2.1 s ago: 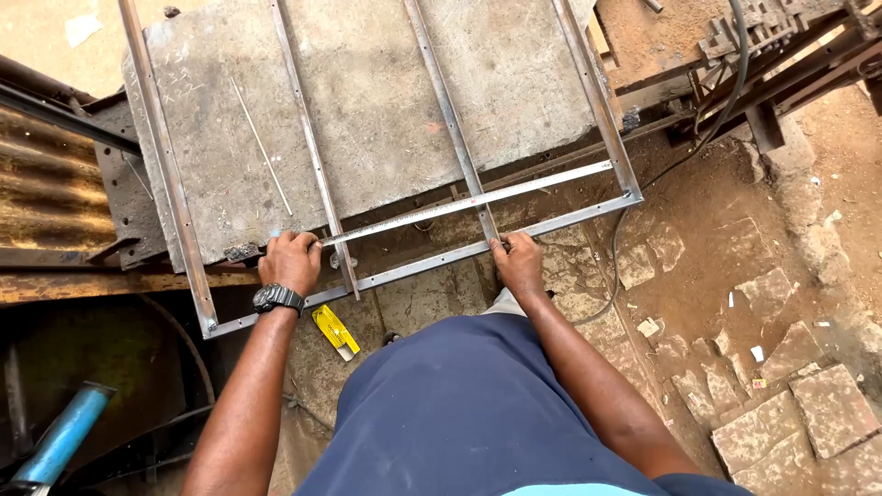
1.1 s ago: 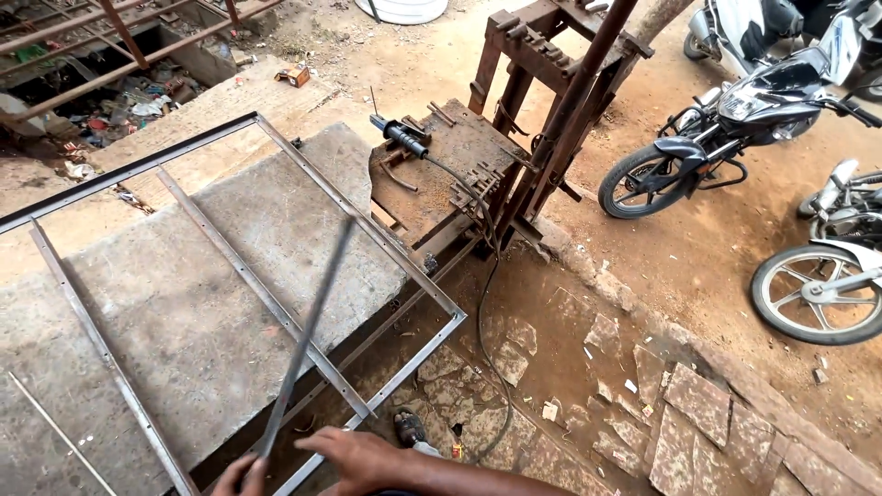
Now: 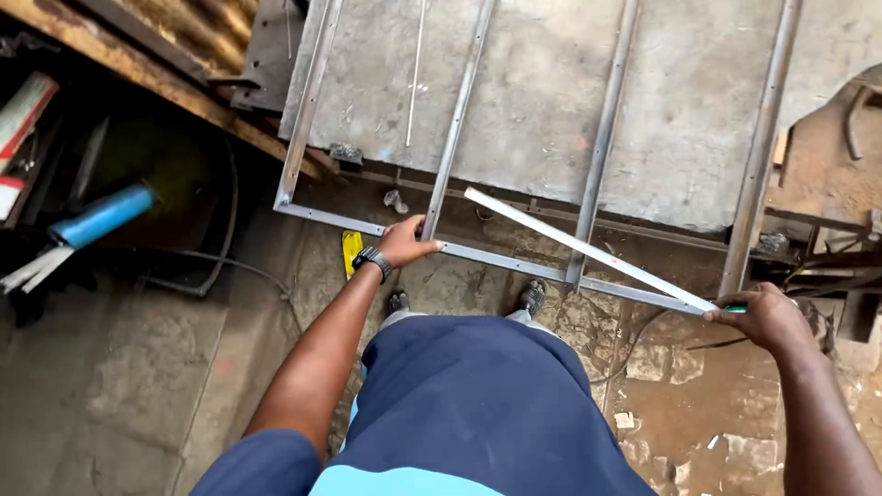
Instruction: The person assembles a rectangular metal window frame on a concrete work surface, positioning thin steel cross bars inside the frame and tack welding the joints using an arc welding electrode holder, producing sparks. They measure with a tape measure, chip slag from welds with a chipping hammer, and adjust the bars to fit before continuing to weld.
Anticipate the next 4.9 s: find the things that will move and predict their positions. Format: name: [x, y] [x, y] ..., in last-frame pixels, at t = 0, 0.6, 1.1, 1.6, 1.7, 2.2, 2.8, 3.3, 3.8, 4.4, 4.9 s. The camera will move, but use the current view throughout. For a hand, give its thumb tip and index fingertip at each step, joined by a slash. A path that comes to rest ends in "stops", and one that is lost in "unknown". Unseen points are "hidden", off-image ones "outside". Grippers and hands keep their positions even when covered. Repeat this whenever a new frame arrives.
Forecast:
tape measure: [733, 307] [712, 285] [703, 288] [713, 287] [741, 291] [870, 249] [542, 224] [536, 214] [535, 223] [532, 220] [529, 228]
thin steel cross bar: [464, 85] [467, 109] [478, 100] [478, 50] [492, 44] [470, 59] [404, 58] [407, 58] [441, 25] [436, 37] [429, 37]
left hand: [439, 248]/[426, 221] [437, 245]/[430, 221] [431, 244]/[429, 224] [436, 240]/[433, 216] [438, 236]/[430, 214] [443, 213]/[424, 213] stops
right hand: [709, 317]/[725, 303] [697, 294]/[701, 281] [687, 298]/[691, 286] [700, 295]/[707, 283] [717, 289]/[724, 278] [837, 232]/[862, 233] [528, 232]/[536, 220] [524, 228]/[533, 219] [526, 225]/[528, 223] [525, 229]/[526, 226] [521, 236]/[524, 230]

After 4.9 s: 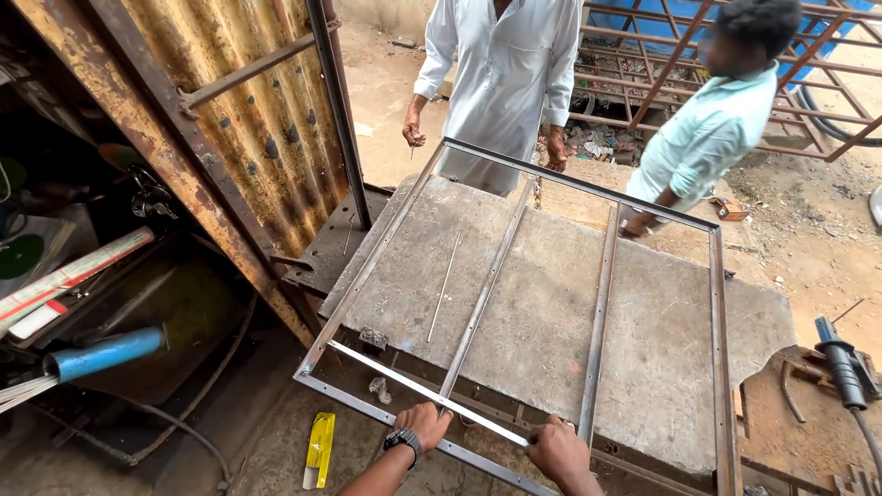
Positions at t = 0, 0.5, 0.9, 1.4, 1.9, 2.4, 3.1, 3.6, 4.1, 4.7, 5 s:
tape measure: [536, 442] [536, 443] [537, 440] [537, 442] [549, 441] [536, 435] [536, 436] [534, 436] [534, 435] [543, 443] [599, 378]
right hand: [529, 450]/[531, 444] [532, 447]/[531, 442] [531, 447]/[531, 442] [530, 447]/[532, 440] [535, 453]/[544, 443] [528, 442]/[531, 436] [529, 446]/[531, 439] [528, 444]/[528, 437] [528, 444]/[529, 436] [536, 446]/[539, 440] [588, 377]/[590, 373]

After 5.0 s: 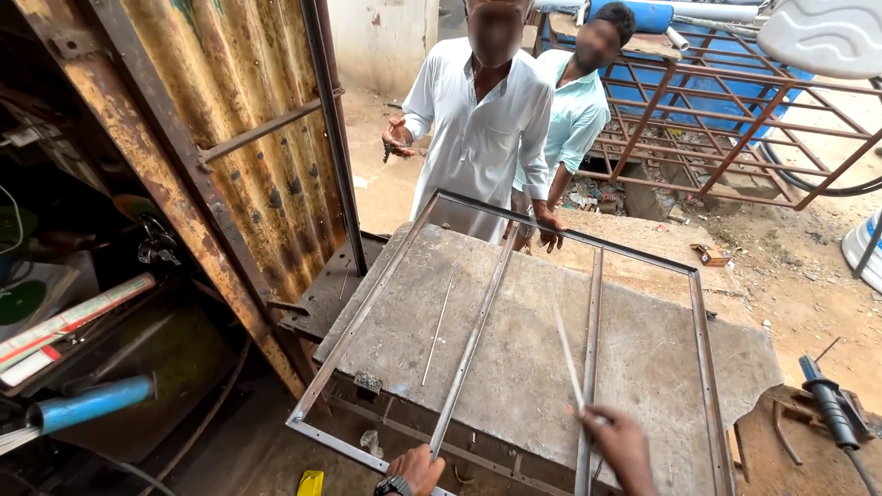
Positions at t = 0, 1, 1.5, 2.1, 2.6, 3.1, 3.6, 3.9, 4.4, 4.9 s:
tape measure: [593, 420] outside outside [422, 467] [443, 447] [446, 440] [445, 436] [442, 437] [445, 435] [427, 440]
thin steel cross bar: [590, 369] [590, 369] [590, 369] [600, 384] [588, 396] [588, 396] [590, 411] [585, 412] [587, 407] [591, 395]
left hand: [439, 460]/[424, 464] [437, 458]/[422, 461] [471, 464]/[443, 420] [433, 467]/[431, 461] [448, 453]/[442, 445] [450, 446]/[447, 440] [451, 442]/[447, 437] [451, 441]/[446, 437] [451, 442]/[447, 437] [441, 444]/[436, 441]
right hand: [582, 419]/[584, 416] [676, 490]/[680, 480] outside outside outside outside outside outside outside outside

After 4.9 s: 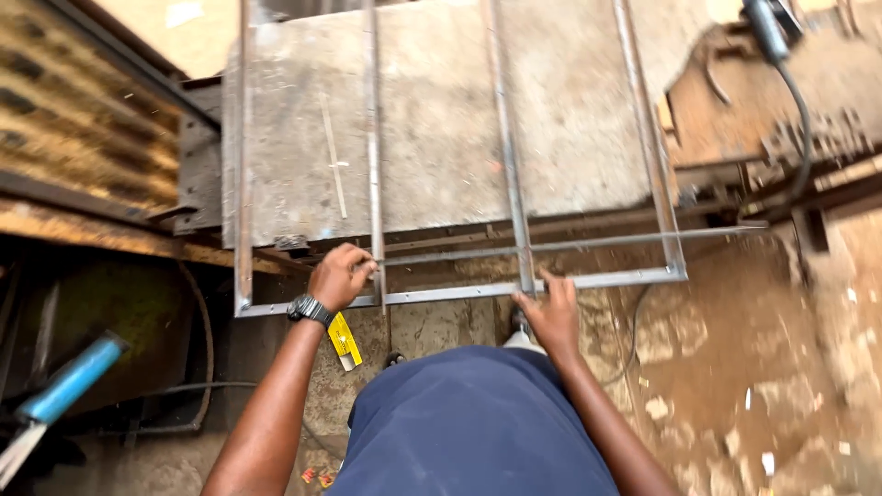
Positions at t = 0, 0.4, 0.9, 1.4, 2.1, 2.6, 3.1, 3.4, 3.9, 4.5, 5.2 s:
tape measure: [358, 266] [449, 279] [633, 252] [608, 236] [606, 232] [608, 233] [703, 257] [679, 270] [640, 269] [677, 229] [757, 141]
thin steel cross bar: [373, 138] [373, 138] [367, 117] [366, 130] [371, 145] [370, 142] [366, 118] [366, 118] [365, 121] [363, 133] [364, 131]
thin steel cross bar: [507, 138] [491, 118] stops
left hand: [372, 262]/[368, 261] [450, 261]/[449, 252] [381, 261]/[391, 261] [400, 283]/[379, 281] [395, 280]/[386, 287] [393, 279]/[385, 286] [397, 282]/[379, 278] [397, 292]/[378, 277] [408, 294]/[379, 281] [398, 285]/[378, 277] [397, 284]/[381, 280]
right hand: [513, 298]/[542, 273] [443, 324]/[451, 266] [633, 264]/[617, 246] [596, 248]/[598, 231] [595, 248]/[601, 232] [595, 252]/[600, 233] [686, 269]/[688, 250] [665, 280]/[670, 266] [627, 279]/[632, 264] [617, 228]/[616, 213] [735, 145]/[744, 142]

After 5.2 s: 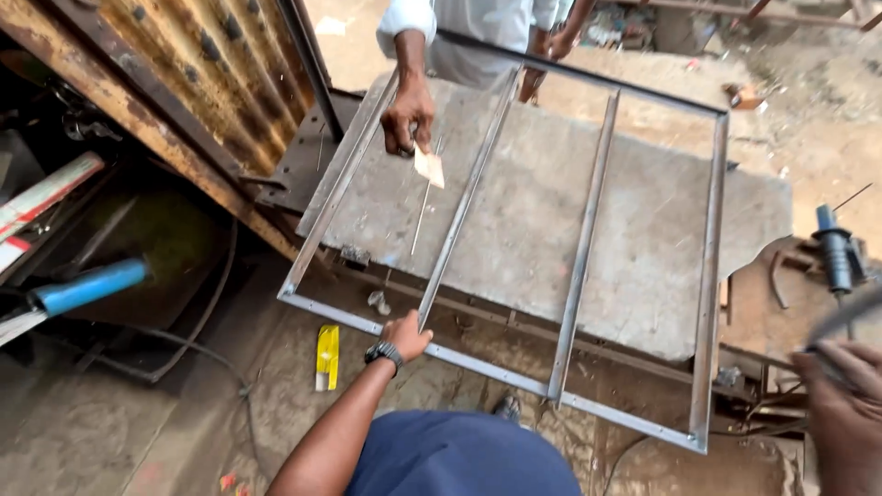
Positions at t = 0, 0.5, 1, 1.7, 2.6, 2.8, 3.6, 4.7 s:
tape measure: [835, 361] [669, 416] [666, 415] [662, 413] [672, 429] [660, 419] [649, 410] [632, 321]
left hand: [430, 333]/[416, 323] [428, 335]/[415, 322] [394, 271]/[379, 257] outside [425, 349]/[404, 306] [428, 350]/[411, 334] [418, 339]/[404, 330] [420, 332]/[407, 323]
right hand: [814, 355]/[821, 356] [654, 417]/[659, 403] [647, 402]/[646, 389] [644, 414]/[650, 403] [658, 432]/[664, 421] [646, 423]/[655, 413] [639, 412]/[642, 405] [620, 312]/[617, 301]

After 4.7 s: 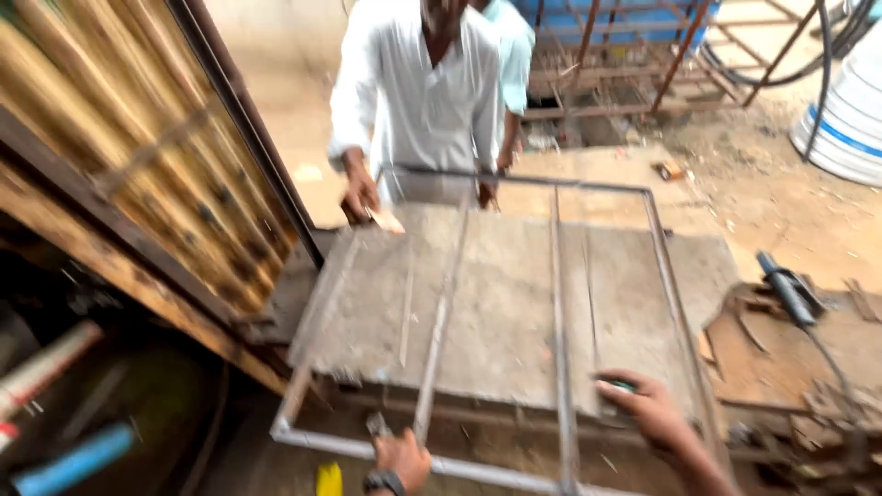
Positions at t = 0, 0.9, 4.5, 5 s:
tape measure: [616, 393] [629, 406] hidden [588, 310]
thin steel cross bar: [444, 306] [440, 304] [459, 263] [452, 258]
right hand: [602, 386]/[598, 376] [627, 400]/[626, 384] [465, 202]/[472, 199] [476, 237]/[490, 225]

